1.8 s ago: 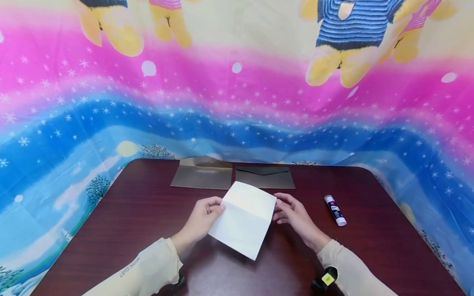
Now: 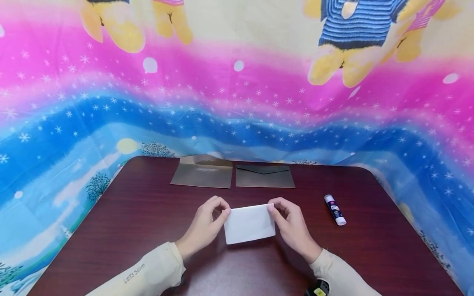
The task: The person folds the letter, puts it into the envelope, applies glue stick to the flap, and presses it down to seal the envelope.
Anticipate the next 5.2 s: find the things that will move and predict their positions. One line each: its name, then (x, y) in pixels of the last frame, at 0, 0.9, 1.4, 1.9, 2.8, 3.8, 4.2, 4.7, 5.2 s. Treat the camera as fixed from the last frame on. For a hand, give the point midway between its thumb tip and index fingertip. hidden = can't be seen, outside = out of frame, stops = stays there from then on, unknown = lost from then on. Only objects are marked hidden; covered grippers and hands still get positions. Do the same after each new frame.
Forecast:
white paper letter: (250, 224) (260, 233) (261, 229) (250, 198) (265, 209) stops
left hand: (233, 213) (239, 229) (239, 228) (233, 214) (231, 209) (182, 175) (184, 174) (182, 176) (181, 186)
right hand: (269, 208) (269, 203) (275, 199) (267, 203) (274, 205) stops

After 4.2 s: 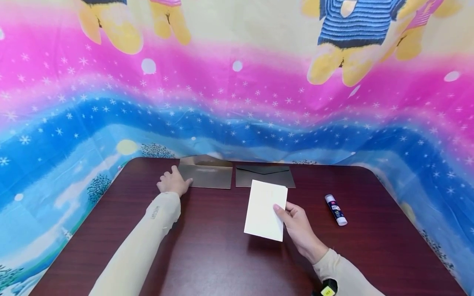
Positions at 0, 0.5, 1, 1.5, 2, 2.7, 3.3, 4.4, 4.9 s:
white paper letter: (266, 210) (266, 211) (266, 211) (266, 211) (266, 212) (265, 213) (265, 215) (255, 224) (261, 216)
gold envelope: (203, 175) (203, 175) (203, 184) (203, 184) (202, 185) (191, 180) (201, 200) (233, 198) (235, 203)
left hand: (184, 174) (182, 177) (181, 186) (178, 184) (175, 182) (172, 166) (190, 170) (225, 193) (226, 195)
right hand: (275, 206) (275, 207) (275, 208) (275, 208) (275, 209) (274, 209) (274, 210) (263, 217) (270, 211)

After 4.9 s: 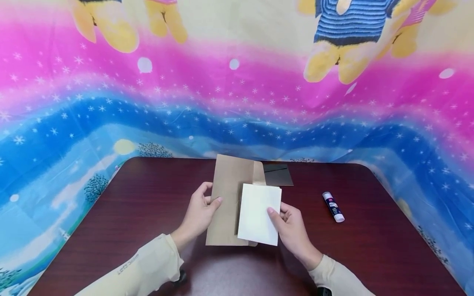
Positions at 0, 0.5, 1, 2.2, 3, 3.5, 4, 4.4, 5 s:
gold envelope: (232, 201) (229, 202) (230, 202) (231, 205) (236, 208) (242, 210) (244, 210) (242, 212) (236, 205)
left hand: (223, 194) (221, 194) (222, 196) (223, 201) (227, 204) (232, 206) (235, 206) stops
right hand: (268, 209) (272, 208) (271, 207) (268, 206) (263, 206) (257, 207) (248, 207) (245, 207) (247, 200)

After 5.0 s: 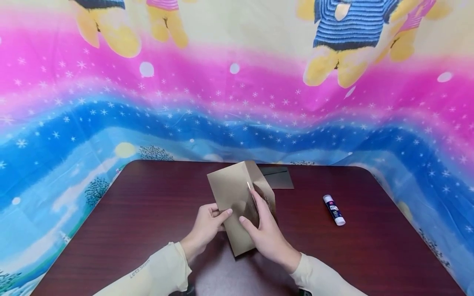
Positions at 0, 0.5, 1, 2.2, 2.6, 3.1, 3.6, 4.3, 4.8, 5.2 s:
gold envelope: (237, 207) (234, 208) (228, 199) (244, 208) (246, 222) (246, 228) stops
left hand: (235, 211) (232, 212) (225, 205) (211, 214) (211, 234) (210, 236) (211, 237) (216, 231) (230, 224) (238, 227)
right hand: (248, 202) (246, 208) (276, 199) (276, 209) (277, 223) (280, 232) (281, 232) (285, 223) (301, 209) (312, 205)

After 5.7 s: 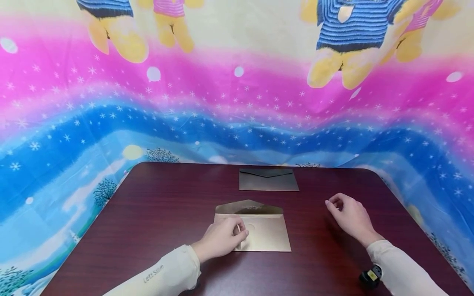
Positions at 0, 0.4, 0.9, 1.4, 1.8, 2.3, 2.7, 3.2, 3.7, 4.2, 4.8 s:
glue stick: (339, 211) (339, 210) (340, 211) (333, 208) (317, 208) (296, 217) (281, 224) (274, 228) (263, 233) (263, 235) (261, 229)
translucent glue stick cap: (334, 201) (334, 202) (334, 201) (325, 199) (307, 201) (284, 211) (267, 218) (260, 223) (247, 229) (246, 231) (247, 223)
left hand: (249, 235) (253, 238) (259, 244) (265, 245) (267, 236) (258, 217) (260, 217) (260, 223) (256, 232) (253, 235) (255, 227)
right hand: (331, 204) (342, 207) (342, 213) (333, 208) (317, 208) (295, 218) (279, 225) (269, 231) (262, 241) (259, 243) (258, 232)

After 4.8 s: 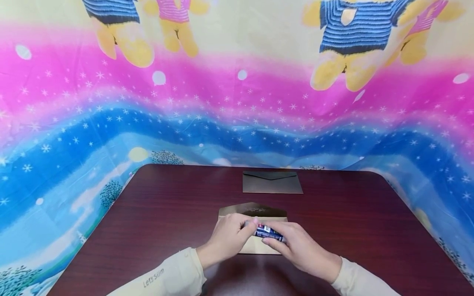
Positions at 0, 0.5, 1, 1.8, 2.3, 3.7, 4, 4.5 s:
glue stick: (264, 231) (263, 231) (302, 219) (300, 221) (293, 224) (287, 223) (276, 225) (262, 223)
translucent glue stick cap: (250, 224) hidden hidden (193, 208) (188, 213) stops
right hand: (261, 234) (260, 234) (300, 226) (295, 223) (289, 227) (283, 225) (273, 227) (261, 228)

